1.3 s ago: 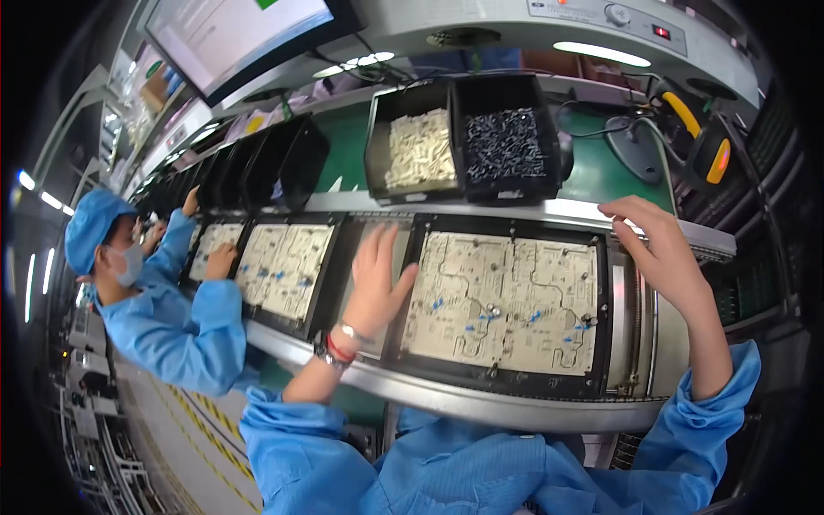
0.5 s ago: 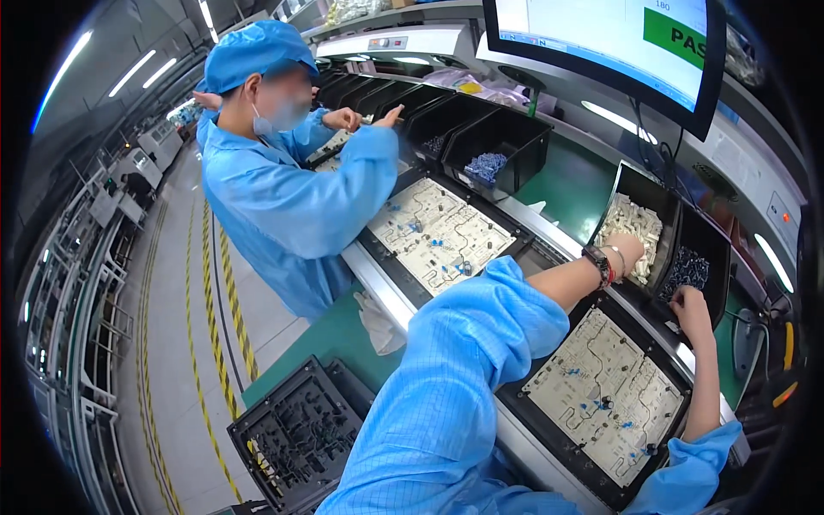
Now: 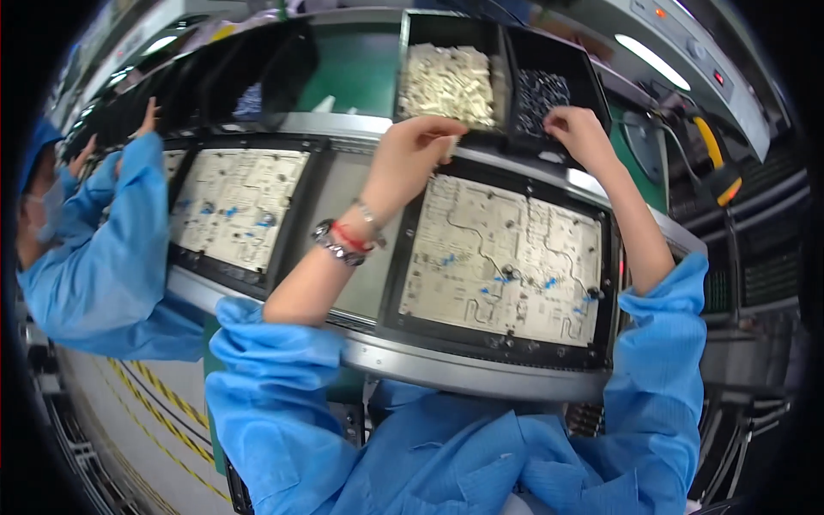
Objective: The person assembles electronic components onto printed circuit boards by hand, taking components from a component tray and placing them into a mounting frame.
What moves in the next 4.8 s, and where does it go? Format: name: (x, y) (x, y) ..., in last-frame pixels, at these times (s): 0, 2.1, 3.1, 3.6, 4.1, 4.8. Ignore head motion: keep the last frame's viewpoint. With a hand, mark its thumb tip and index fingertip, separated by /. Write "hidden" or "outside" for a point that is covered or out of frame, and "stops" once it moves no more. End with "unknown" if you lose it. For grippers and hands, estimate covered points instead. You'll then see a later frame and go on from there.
small white connector: (451, 145) (463, 176) (489, 213) (497, 249) hidden hidden
left hand: (448, 142)/(461, 134) (462, 185)/(468, 163) (484, 223)/(487, 211) (480, 261)/(498, 241) (477, 262)/(497, 245) (477, 127)/(483, 128)
right hand: (551, 128)/(550, 122) (464, 296)/(462, 287) (574, 139)/(568, 121) (566, 138)/(565, 132) (575, 137)/(577, 132) (529, 324)/(526, 316)

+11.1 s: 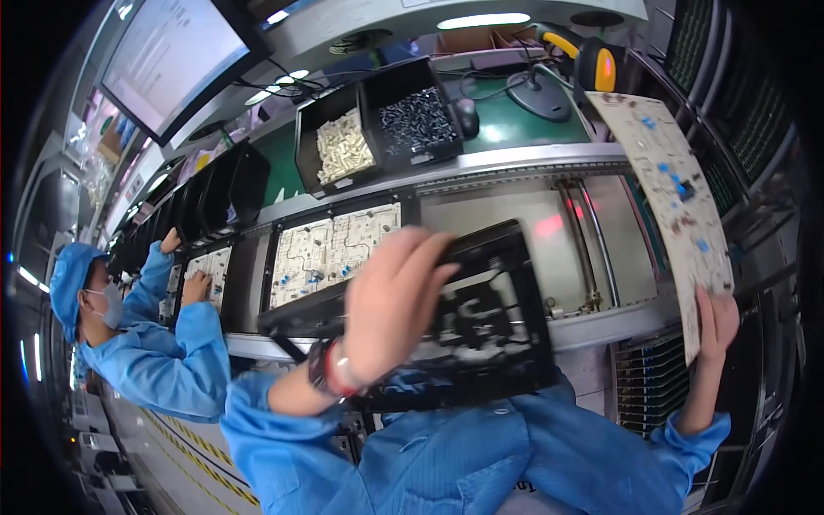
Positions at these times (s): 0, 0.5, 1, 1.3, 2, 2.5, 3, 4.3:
cream printed circuit board: (676, 200) (565, 220) (462, 313) (459, 325) (495, 254) (521, 248) (510, 246) (510, 246)
black mounting frame: (431, 322) (445, 314) (454, 311) (458, 320) (495, 256) (522, 253) (509, 249) (509, 249)
left hand: (439, 271)/(443, 241) (447, 168)/(468, 172) (360, 341)/(342, 310) (368, 340)/(331, 308) (413, 258)/(368, 198) (449, 242)/(421, 192) (450, 292)/(460, 242) (436, 309)/(449, 278)
right hand: (697, 309)/(699, 285) (668, 339)/(667, 339) (564, 306)/(548, 318) (564, 321)/(533, 316) (587, 232)/(593, 203) (593, 228)/(597, 213) (602, 221)/(611, 188) (572, 288)/(562, 275)

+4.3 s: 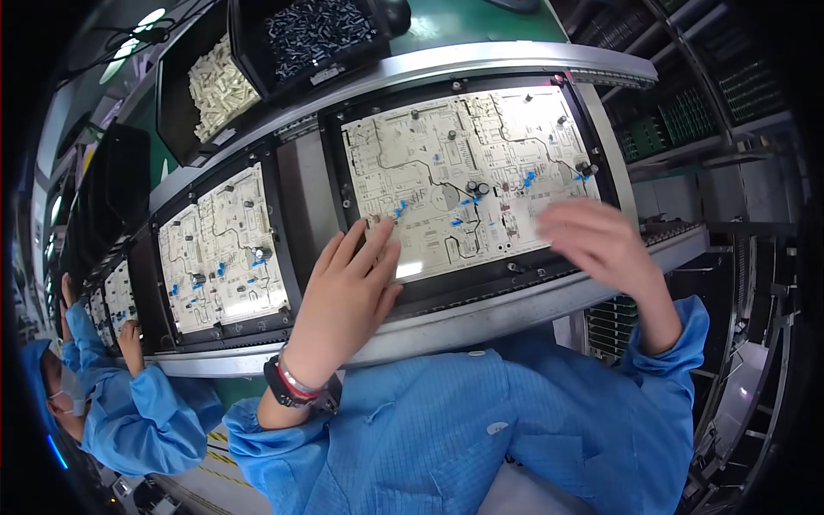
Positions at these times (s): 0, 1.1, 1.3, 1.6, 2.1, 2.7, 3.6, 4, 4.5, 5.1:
left hand: (386, 286)/(395, 242) (368, 295)/(383, 266) (357, 272)/(380, 239) (340, 164)/(359, 127) (335, 155)/(362, 125) (349, 156)/(370, 130) (347, 159)/(365, 129) (324, 114)/(338, 85) (291, 79)/(292, 74) (277, 180)/(275, 166)
right hand: (563, 241)/(551, 226) (567, 230)/(553, 215) (594, 249)/(581, 218) (599, 246)/(593, 226) (548, 152)/(535, 136) (452, 100)/(466, 102) (553, 90)/(557, 87) (537, 60)/(534, 50) (398, 27)/(370, 18) (321, 30)/(314, 21)

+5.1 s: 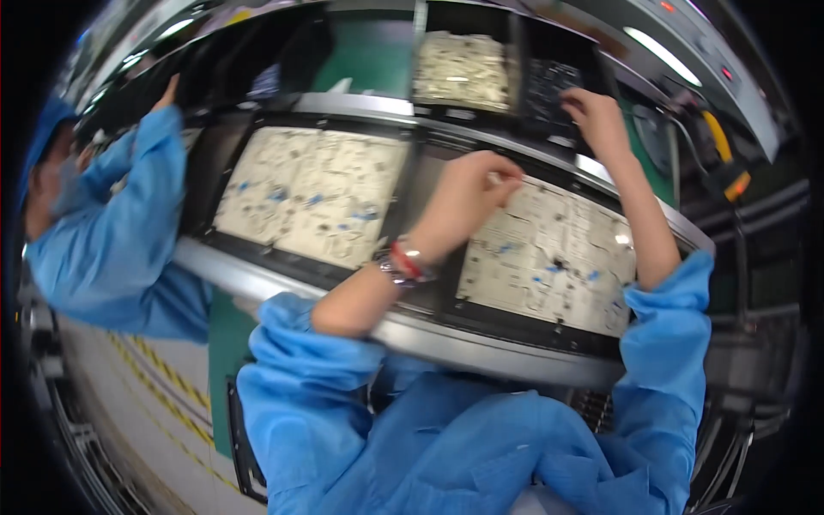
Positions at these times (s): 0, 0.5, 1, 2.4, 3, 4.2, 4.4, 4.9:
small white connector: (496, 179) (511, 201) (514, 199) hidden hidden hidden hidden hidden
small white connector: hidden hidden hidden hidden hidden (564, 221) (563, 254) (561, 256)
left hand: (516, 187)/(517, 176) (508, 205)/(514, 197) (508, 201)/(514, 194) (537, 252)/(572, 221) (553, 202)/(564, 190) (562, 221)/(566, 215) (557, 260)/(570, 250) (553, 258)/(565, 252)
right hand: (566, 107)/(565, 97) (547, 231)/(539, 219) (518, 287)/(514, 279) (560, 130)/(558, 123) (570, 122)/(566, 118) (575, 305)/(576, 301) stops

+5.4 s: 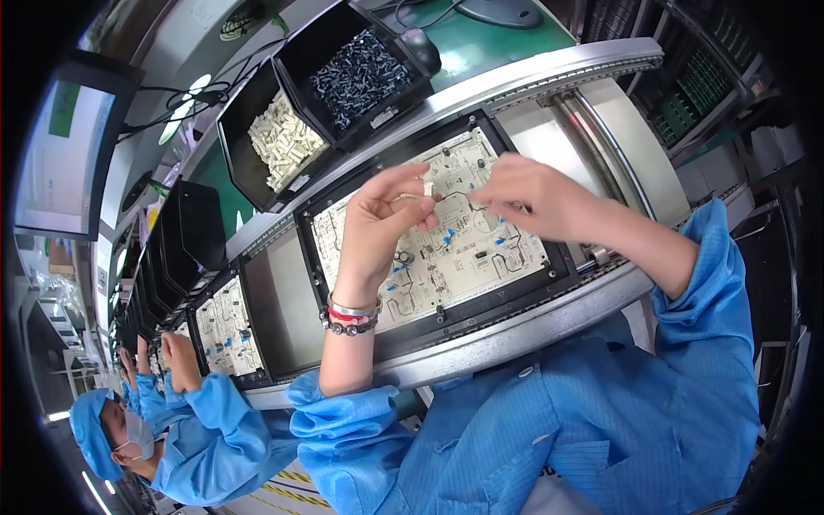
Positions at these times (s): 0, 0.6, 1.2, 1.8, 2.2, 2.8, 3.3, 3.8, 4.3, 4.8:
black mounting frame: hidden hidden hidden (388, 474) (401, 477) (349, 492) (506, 284) (548, 206) (521, 203) (522, 200)
small white connector: (429, 189) (493, 186) hidden hidden hidden hidden hidden hidden hidden hidden
left hand: (429, 207)/(431, 180) (489, 198)/(495, 173) (490, 198)/(495, 184) (296, 422)/(283, 417) (344, 460)/(338, 464) (352, 463)/(311, 470) (371, 324)/(290, 277) (440, 234)/(412, 199) (425, 243)/(393, 203) (421, 238)/(390, 194)
right hand: (496, 216)/(478, 204) (519, 140)/(502, 128) (520, 160)/(520, 158) (436, 233)/(458, 230) (433, 196)/(441, 208) (447, 339)/(411, 298) (650, 228)/(619, 205) (638, 127)/(620, 134) (624, 125)/(622, 117) (687, 294)/(691, 285)

